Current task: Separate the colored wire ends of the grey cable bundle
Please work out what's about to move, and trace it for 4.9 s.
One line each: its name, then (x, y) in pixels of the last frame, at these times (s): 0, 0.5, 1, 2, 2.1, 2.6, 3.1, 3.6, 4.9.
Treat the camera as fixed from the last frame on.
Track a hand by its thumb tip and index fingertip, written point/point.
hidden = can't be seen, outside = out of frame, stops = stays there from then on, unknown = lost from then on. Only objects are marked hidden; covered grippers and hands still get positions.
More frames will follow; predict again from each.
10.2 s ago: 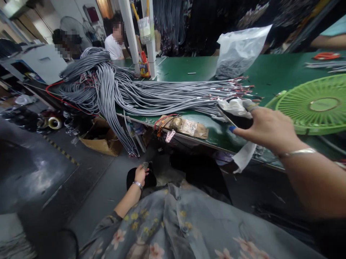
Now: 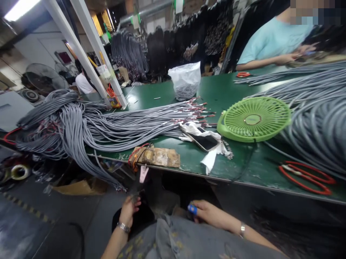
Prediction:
small green candy packet: hidden (169, 215) (166, 216) (164, 211) (164, 212) (167, 215) (168, 210) (169, 206) (166, 201)
right hand: (184, 202)/(192, 212) (177, 189)/(164, 202) (178, 199)/(164, 204) (176, 205)/(163, 199) (173, 211)/(162, 200) (168, 214)/(164, 205) (169, 213)/(168, 207) (171, 209)/(171, 204) (174, 209)/(168, 205)

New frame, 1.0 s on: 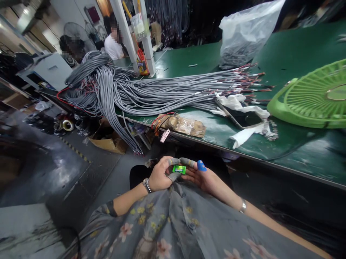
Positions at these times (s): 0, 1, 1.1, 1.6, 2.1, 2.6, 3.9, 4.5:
small green candy packet: (180, 170) (178, 166) (179, 166) (180, 169) (181, 167) (182, 165) (180, 163) (185, 163)
left hand: (178, 173)/(179, 162) (173, 167)/(178, 160) (174, 167)/(179, 160) (178, 171)/(181, 167) (185, 168)/(178, 170) (183, 167)/(178, 166) (183, 166)/(181, 158) (184, 160)/(179, 155)
right hand: (195, 159)/(179, 162) (192, 163)/(179, 159) (188, 166)/(178, 159) (182, 167)/(179, 163) (182, 169)/(182, 166) (184, 167)/(185, 165) (186, 170)/(182, 166) (195, 165)/(190, 163)

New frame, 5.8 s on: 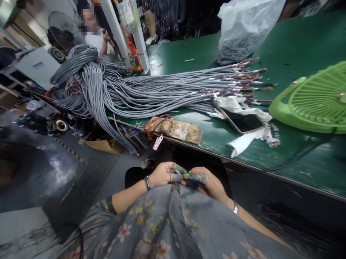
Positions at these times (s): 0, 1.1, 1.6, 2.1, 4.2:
left hand: (187, 179)/(183, 174) (181, 174)/(180, 166) (182, 176)/(183, 171) (180, 180)/(181, 170) (221, 224)/(238, 205)
right hand: (195, 181)/(188, 176) (184, 176)/(185, 168) (184, 175)/(185, 169) (184, 180)/(186, 175) (224, 170)/(220, 169)

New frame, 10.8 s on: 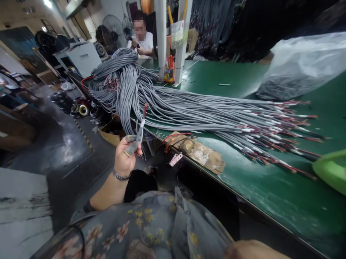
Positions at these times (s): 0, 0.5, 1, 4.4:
grey cable with colored wire ends: (141, 131) (144, 129) (142, 129) (192, 141)
left hand: (137, 142)/(137, 139) (141, 141)/(139, 138) (141, 140)/(139, 138) (170, 144)/(178, 137)

